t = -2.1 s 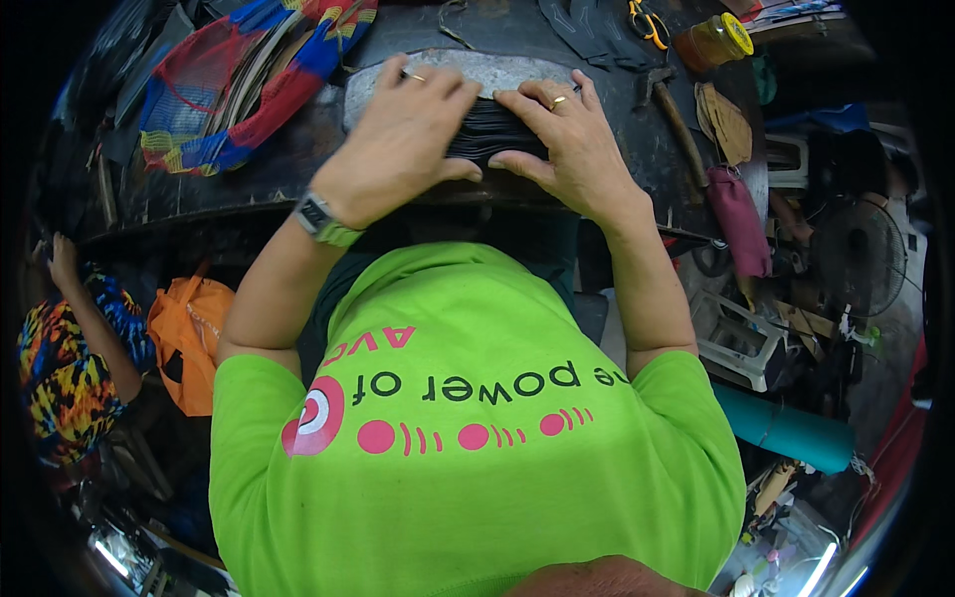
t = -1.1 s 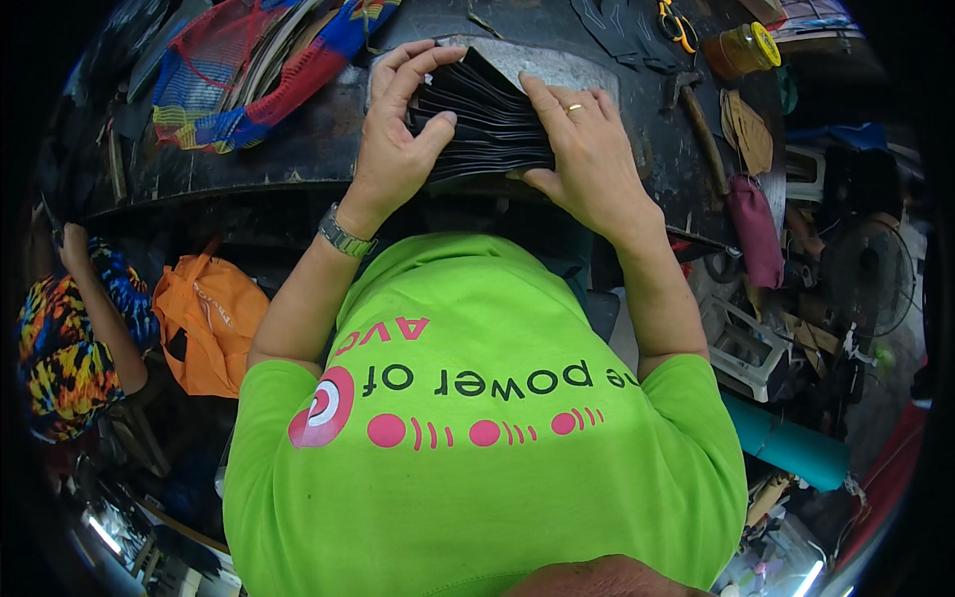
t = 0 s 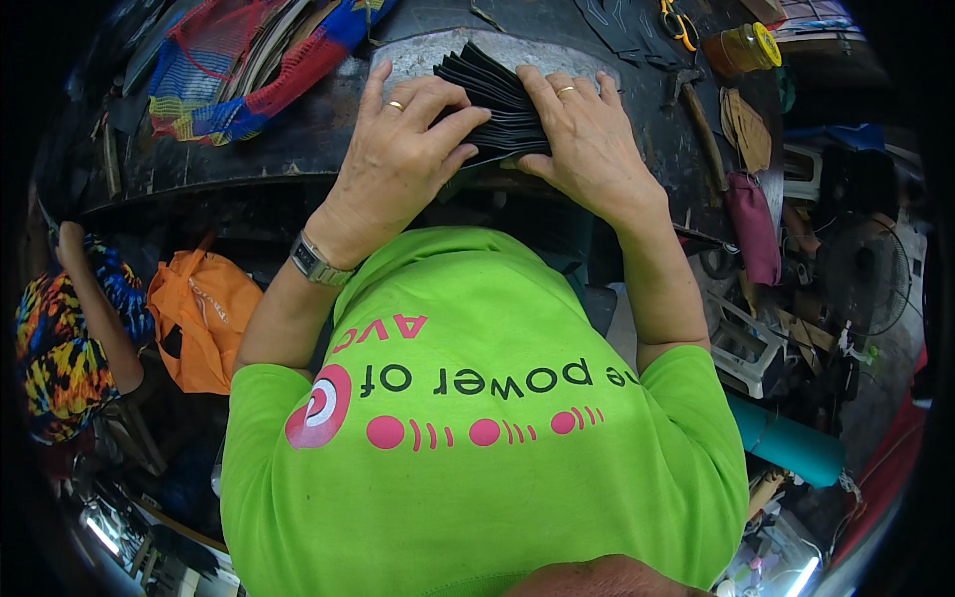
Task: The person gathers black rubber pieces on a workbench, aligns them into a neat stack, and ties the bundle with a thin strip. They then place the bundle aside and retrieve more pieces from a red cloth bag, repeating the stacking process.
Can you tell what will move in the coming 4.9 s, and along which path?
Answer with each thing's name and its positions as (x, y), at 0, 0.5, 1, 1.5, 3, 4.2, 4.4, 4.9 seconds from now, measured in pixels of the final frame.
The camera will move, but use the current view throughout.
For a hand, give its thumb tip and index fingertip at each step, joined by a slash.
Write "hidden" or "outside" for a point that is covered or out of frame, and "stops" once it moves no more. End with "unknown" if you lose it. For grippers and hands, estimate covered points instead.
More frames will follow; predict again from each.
stack of black rubber pieces: (492, 107) (487, 111) (499, 121) (539, 126) (544, 115) (535, 112) stops
left hand: (464, 149)/(484, 112) (489, 177)/(483, 94) (489, 152)/(508, 82) (502, 148)/(520, 81) (521, 146)/(540, 87) (517, 146)/(538, 84) stops
right hand: (528, 152)/(524, 66) (501, 159)/(521, 71) (520, 164)/(519, 85) (668, 107)/(590, 65) (580, 106)/(581, 63) (592, 35)/(626, 28) (591, 33)/(616, 21) (601, 36)/(625, 29)

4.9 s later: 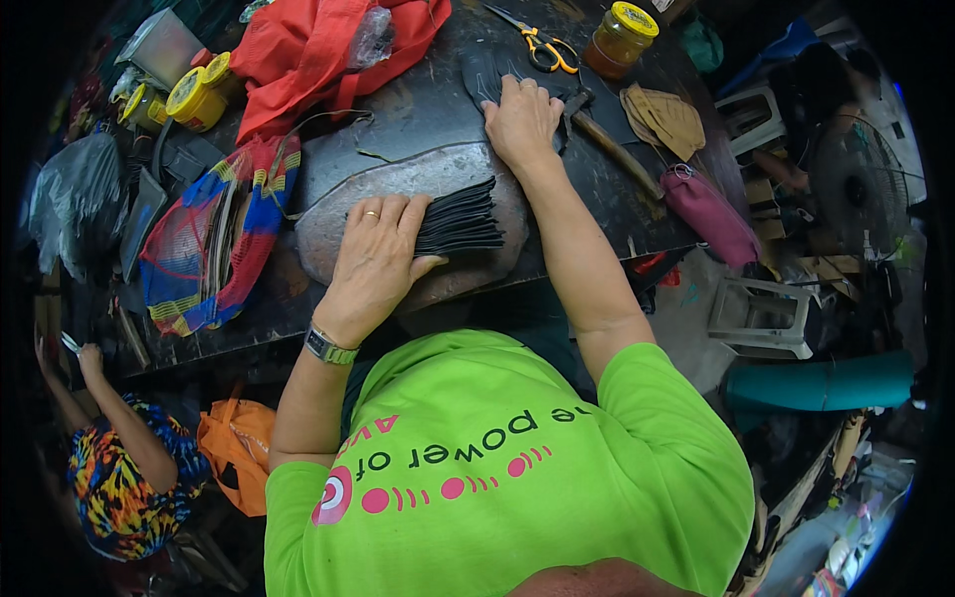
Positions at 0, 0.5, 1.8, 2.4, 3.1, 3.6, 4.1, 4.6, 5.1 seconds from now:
stack of black rubber pieces: (436, 224) (434, 225) (429, 200) (439, 214) (431, 201) (431, 202) (434, 194) (423, 194) (439, 209)
small batch of black rubber pieces: (486, 78) (465, 84) (429, 269) hidden hidden hidden hidden hidden hidden
small batch of black rubber pieces: (505, 93) (505, 93) (505, 93) (505, 93) (513, 63) (508, 67) (433, 285) (444, 242) hidden
left hand: (431, 259)/(425, 197) (431, 258)/(426, 196) (445, 224)/(432, 167) (431, 247)/(422, 176) (434, 247)/(418, 174) (435, 246)/(418, 173) (439, 228)/(418, 166) (436, 230)/(416, 158) (413, 254)/(426, 166)
right hand: (487, 106)/(505, 86) (474, 111)/(477, 82) (471, 241)/(454, 227) (495, 169)/(504, 120) (515, 79)/(536, 67) (502, 87)/(518, 66) (475, 270)/(448, 253) (464, 235)/(451, 228) (508, 161)/(512, 113)

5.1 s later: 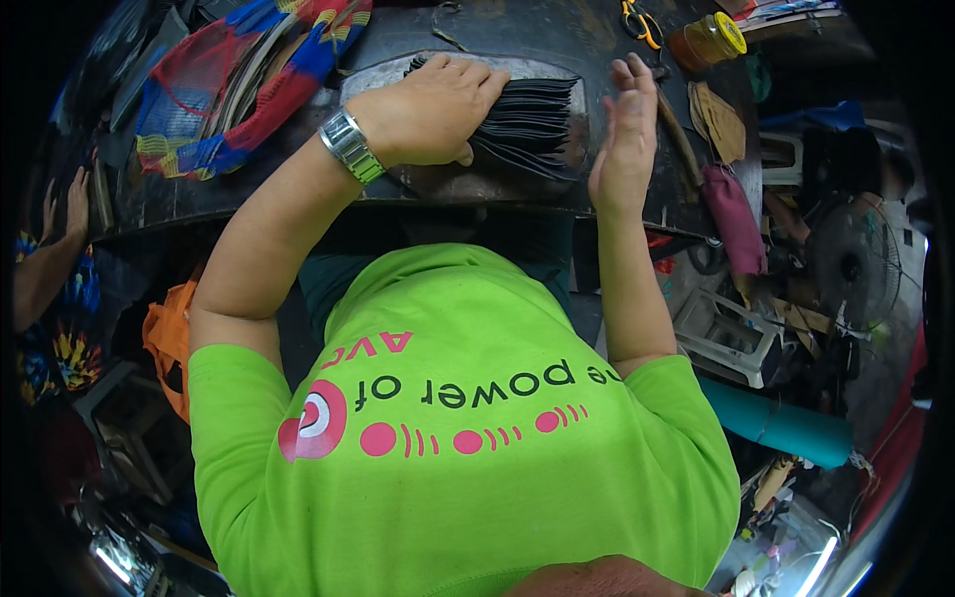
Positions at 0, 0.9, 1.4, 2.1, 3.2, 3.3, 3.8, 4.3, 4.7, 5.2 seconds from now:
stack of black rubber pieces: (501, 116) (502, 119) (506, 117) (473, 150) (466, 144) (475, 151) (474, 113) (501, 123) (512, 119) (493, 105)
thin olive tying strip: (440, 31) (440, 31) (440, 31) (440, 31) (414, 90) (426, 106) (439, 90) (456, 90) (443, 101) (520, 108)
left hand: (457, 153)/(504, 71) (478, 162)/(499, 70) (469, 153)/(497, 73) (473, 211)/(468, 127) (439, 197)/(474, 136) (456, 206)/(488, 140) (476, 141)/(484, 118) (510, 142)/(505, 111) (514, 162)/(498, 95) (505, 111)/(498, 103)
right hand: (611, 93)/(616, 56) (492, 164)/(514, 69) (510, 153)/(517, 74) (507, 173)/(488, 69) (484, 117)/(473, 90) (498, 132)/(485, 105) (544, 170)/(536, 160) (565, 214)/(558, 201) (547, 165)/(540, 154) (519, 99)/(513, 84)

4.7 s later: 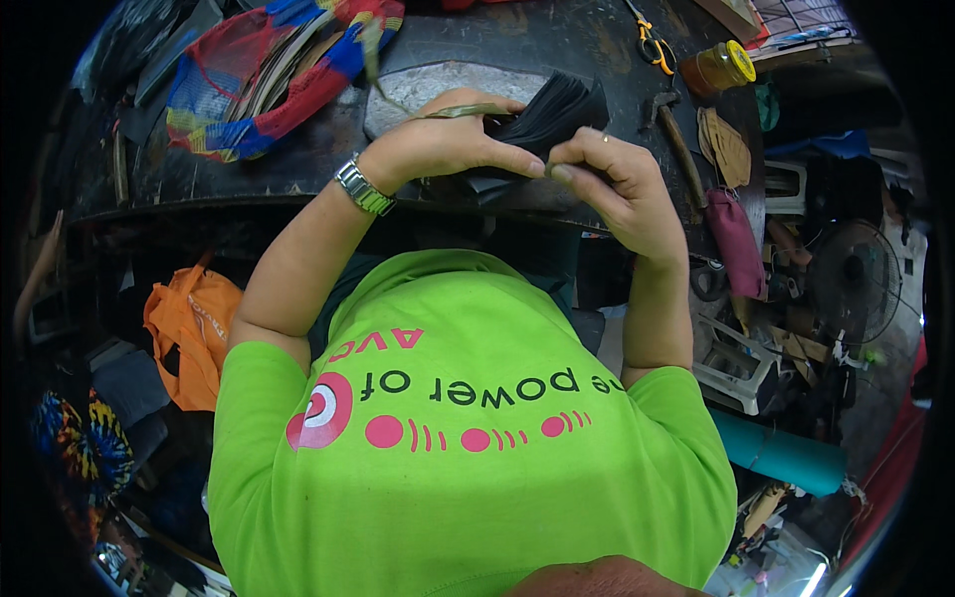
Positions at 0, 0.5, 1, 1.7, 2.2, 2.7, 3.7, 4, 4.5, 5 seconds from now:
stack of black rubber pieces: (530, 131) (513, 116) (515, 120) (508, 115) (487, 112) (495, 113) (495, 118) (484, 124) (491, 117) (492, 118)
thin olive tying strip: (466, 109) (539, 121) (518, 130) (546, 83) (512, 75) (512, 91) (508, 99) (502, 104) (496, 107) (504, 112)
left hand: (529, 172)/(517, 108) (524, 123)/(517, 115) (496, 111)/(526, 104) (511, 94)/(527, 77) (511, 88)/(518, 69) (500, 93)/(505, 77) (487, 98)/(502, 97) (485, 103)/(496, 98) (473, 108)/(482, 90) (470, 108)/(475, 93)
right hand: (561, 176)/(555, 165) (538, 112)/(534, 97) (535, 84)/(532, 83) (541, 55)/(535, 39) (518, 107)/(519, 80) (523, 97)/(518, 85) (518, 100)/(523, 86) (514, 108)/(509, 91) (527, 113)/(520, 99) (563, 107)/(537, 88)

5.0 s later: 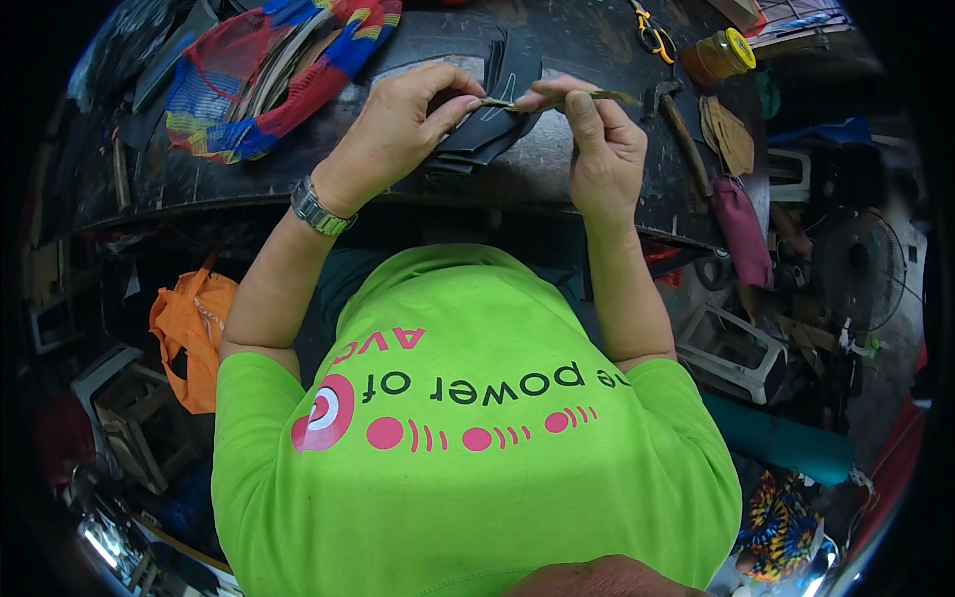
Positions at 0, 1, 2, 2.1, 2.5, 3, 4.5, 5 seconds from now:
stack of black rubber pieces: (495, 110) (498, 124) (493, 126) (496, 127) (494, 127) (495, 138) (446, 141) (426, 156)
thin olive tying strip: (507, 104) (507, 120) (506, 119) (508, 118) (502, 115) (533, 99) (458, 134) (429, 99)
left hand: (473, 101)/(477, 86) (482, 118)/(477, 115) (486, 117)/(478, 116) (486, 116)/(478, 117) (488, 119)/(473, 122) (446, 56)/(480, 79) (439, 123)/(439, 141) (423, 133)/(446, 123)
right hand: (566, 97)/(539, 79) (520, 180)/(520, 110) (539, 147)/(513, 121) (540, 145)/(510, 119) (527, 125)/(516, 127) (560, 82)/(551, 136) (464, 149)/(467, 151) (423, 65)/(404, 69)

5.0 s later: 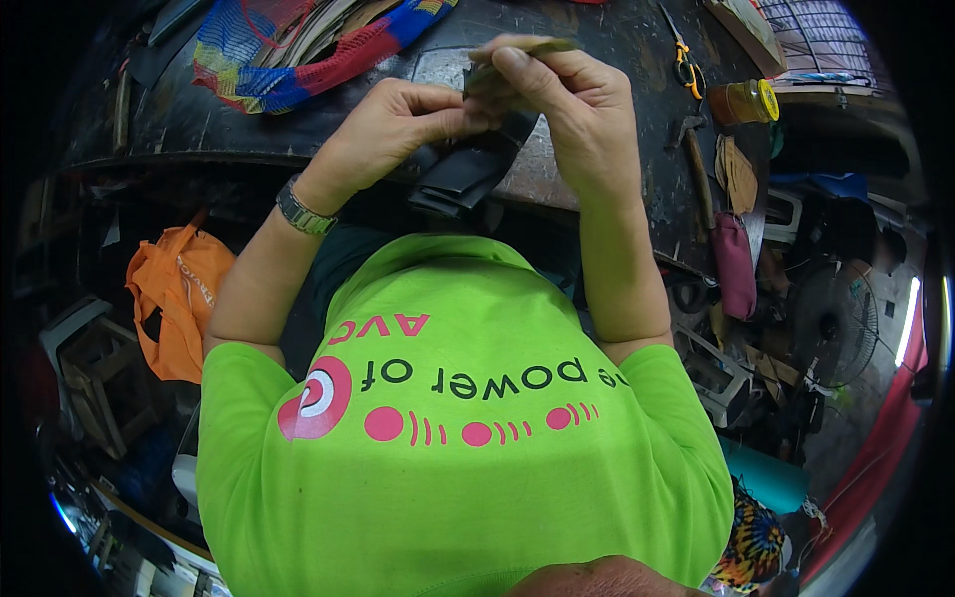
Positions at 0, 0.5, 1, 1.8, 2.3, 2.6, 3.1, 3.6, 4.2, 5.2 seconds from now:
stack of black rubber pieces: (477, 146) (476, 152) (470, 146) (464, 144) (459, 146) (459, 148) (459, 147) (501, 118) (502, 97) (503, 90)
thin olive tying strip: (492, 90) (474, 108) (467, 103) (475, 108) (473, 120) (469, 137) (462, 140) (502, 112) (485, 106) (497, 92)
left hand: (475, 122)/(495, 116) (475, 126)/(483, 123) (466, 116)/(466, 126) (469, 121)/(455, 107) (453, 119)/(470, 116) (446, 134)/(451, 134) (439, 153)/(424, 114) (481, 168)/(509, 67) (471, 143)/(493, 59) (482, 117)/(498, 62)
right hand: (506, 55)/(481, 53) (494, 129)/(488, 80) (487, 134)/(473, 101) (481, 125)/(478, 109) (487, 134)/(481, 114) (485, 148)/(487, 134) (501, 144)/(498, 142) (556, 155)/(541, 131) (666, 129)/(672, 119) (647, 109)/(653, 89)

